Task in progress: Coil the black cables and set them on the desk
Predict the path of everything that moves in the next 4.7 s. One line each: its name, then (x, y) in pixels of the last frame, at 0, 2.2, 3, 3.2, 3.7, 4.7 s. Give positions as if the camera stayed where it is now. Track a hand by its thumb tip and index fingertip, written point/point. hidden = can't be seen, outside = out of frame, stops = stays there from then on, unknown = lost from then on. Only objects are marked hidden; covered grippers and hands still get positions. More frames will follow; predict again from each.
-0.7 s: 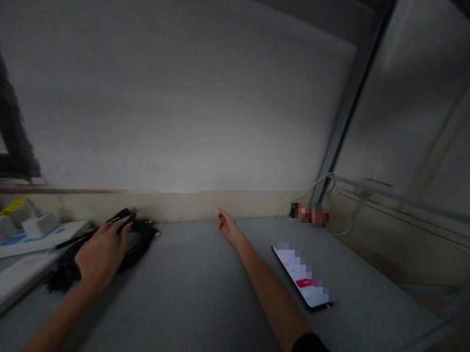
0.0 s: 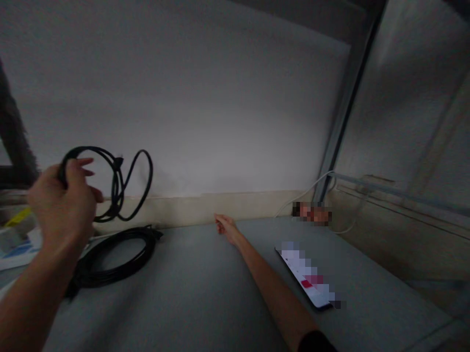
black HDMI cable: (107, 184) (156, 173) (128, 192) (164, 202) (161, 214) (150, 213)
right hand: (213, 213)/(216, 219) (255, 139)/(226, 134) (254, 151)/(231, 142) (212, 150)/(199, 140) (158, 182)/(156, 186) (150, 182)/(150, 185)

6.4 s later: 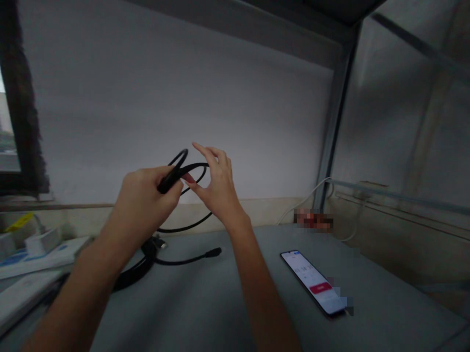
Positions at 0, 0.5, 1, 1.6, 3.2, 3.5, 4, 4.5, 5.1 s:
black HDMI cable: (178, 198) (180, 198) (177, 211) (175, 178) (187, 165) (182, 177) (154, 190) (178, 186) (177, 198)
left hand: (180, 181)/(186, 184) (175, 174)/(180, 165) (161, 170)/(172, 160) (153, 162)/(148, 170) (181, 173)/(182, 183) (155, 166)/(161, 170) (125, 179)/(134, 164) (157, 166)/(163, 167) (173, 165)/(164, 181)
right hand: (189, 177)/(193, 146) (182, 166)/(191, 178) (180, 185)/(184, 206) (201, 156)/(198, 178) (186, 148)/(187, 168) (189, 159)/(214, 124) (150, 189)/(174, 127) (188, 159)/(192, 134) (194, 160)/(190, 152)

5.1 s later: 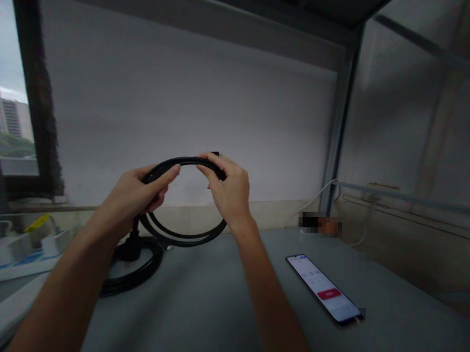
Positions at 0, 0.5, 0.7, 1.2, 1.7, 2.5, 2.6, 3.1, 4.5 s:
black HDMI cable: (184, 200) (181, 210) (182, 210) (178, 207) (177, 202) (172, 196) (171, 194) (165, 191) (169, 191)
left hand: (179, 169)/(171, 184) (168, 167)/(175, 183) (166, 164)/(173, 183) (161, 163)/(165, 183) (159, 157)/(160, 186) (172, 163)/(159, 175) (169, 162)/(155, 175) (158, 157)/(145, 172) (156, 155)/(136, 181)
right hand: (200, 163)/(195, 156) (189, 175)/(181, 167) (187, 174)/(180, 167) (182, 169)/(188, 157) (181, 170)/(192, 165) (188, 164)/(199, 157) (189, 163)/(199, 157) (186, 162)/(197, 160) (181, 156)/(190, 164)

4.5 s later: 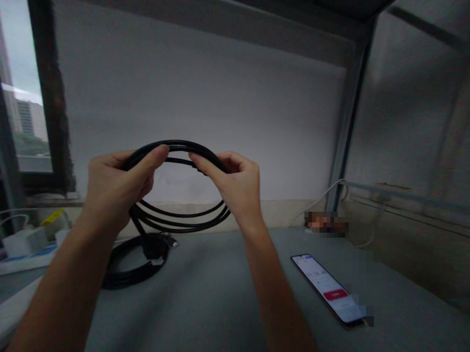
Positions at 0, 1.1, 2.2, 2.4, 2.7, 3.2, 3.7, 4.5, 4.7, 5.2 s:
black HDMI cable: (178, 187) (175, 196) (176, 195) (176, 197) (178, 197) (179, 198) (192, 199) (204, 210) (206, 212) (206, 207)
left hand: (166, 152)/(147, 177) (163, 149)/(133, 183) (165, 145)/(135, 180) (168, 148)/(141, 179) (166, 149)/(142, 176) (167, 148)/(144, 176) (184, 155)/(167, 181) (187, 201)/(188, 200) (186, 203)/(187, 200) (187, 199)/(188, 194)
right hand: (191, 153)/(198, 161) (203, 139)/(184, 167) (187, 156)/(192, 146) (191, 155)/(194, 148) (191, 154)/(196, 147) (191, 154)/(195, 145) (205, 158)/(208, 152) (217, 187)/(219, 182) (221, 195)/(218, 187) (223, 189)/(221, 181)

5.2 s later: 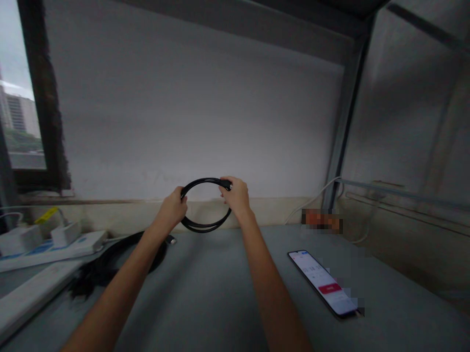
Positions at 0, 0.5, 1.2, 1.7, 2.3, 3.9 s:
black HDMI cable: (204, 204) (203, 205) (202, 223) (208, 245) stops
left hand: (185, 196)/(186, 191) (182, 198)/(185, 193) (181, 219)/(186, 212) (198, 238)/(192, 240) (191, 230)/(189, 229) (113, 140)/(121, 152)
right hand: (220, 187)/(219, 179) (216, 183)/(217, 181) (216, 210)/(216, 202) (225, 233)/(217, 229) (221, 232)/(222, 224) (157, 208)/(160, 200)

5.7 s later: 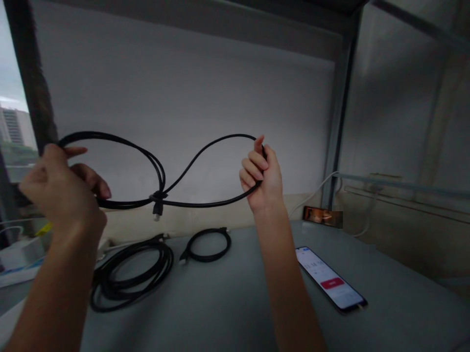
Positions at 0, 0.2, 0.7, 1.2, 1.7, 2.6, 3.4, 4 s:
black HDMI cable: (162, 176) (168, 178) (162, 185) (154, 186) (152, 187) (178, 211) (142, 196) (167, 188)
left hand: (60, 150)/(84, 154) (63, 151)/(96, 160) unknown
right hand: (263, 144)/(255, 137) (270, 132)/(256, 128) (279, 134)/(272, 124) (246, 129)/(222, 140) (240, 132)/(218, 151) (171, 184)/(177, 204) (142, 200)/(145, 186) (192, 169)/(210, 131)

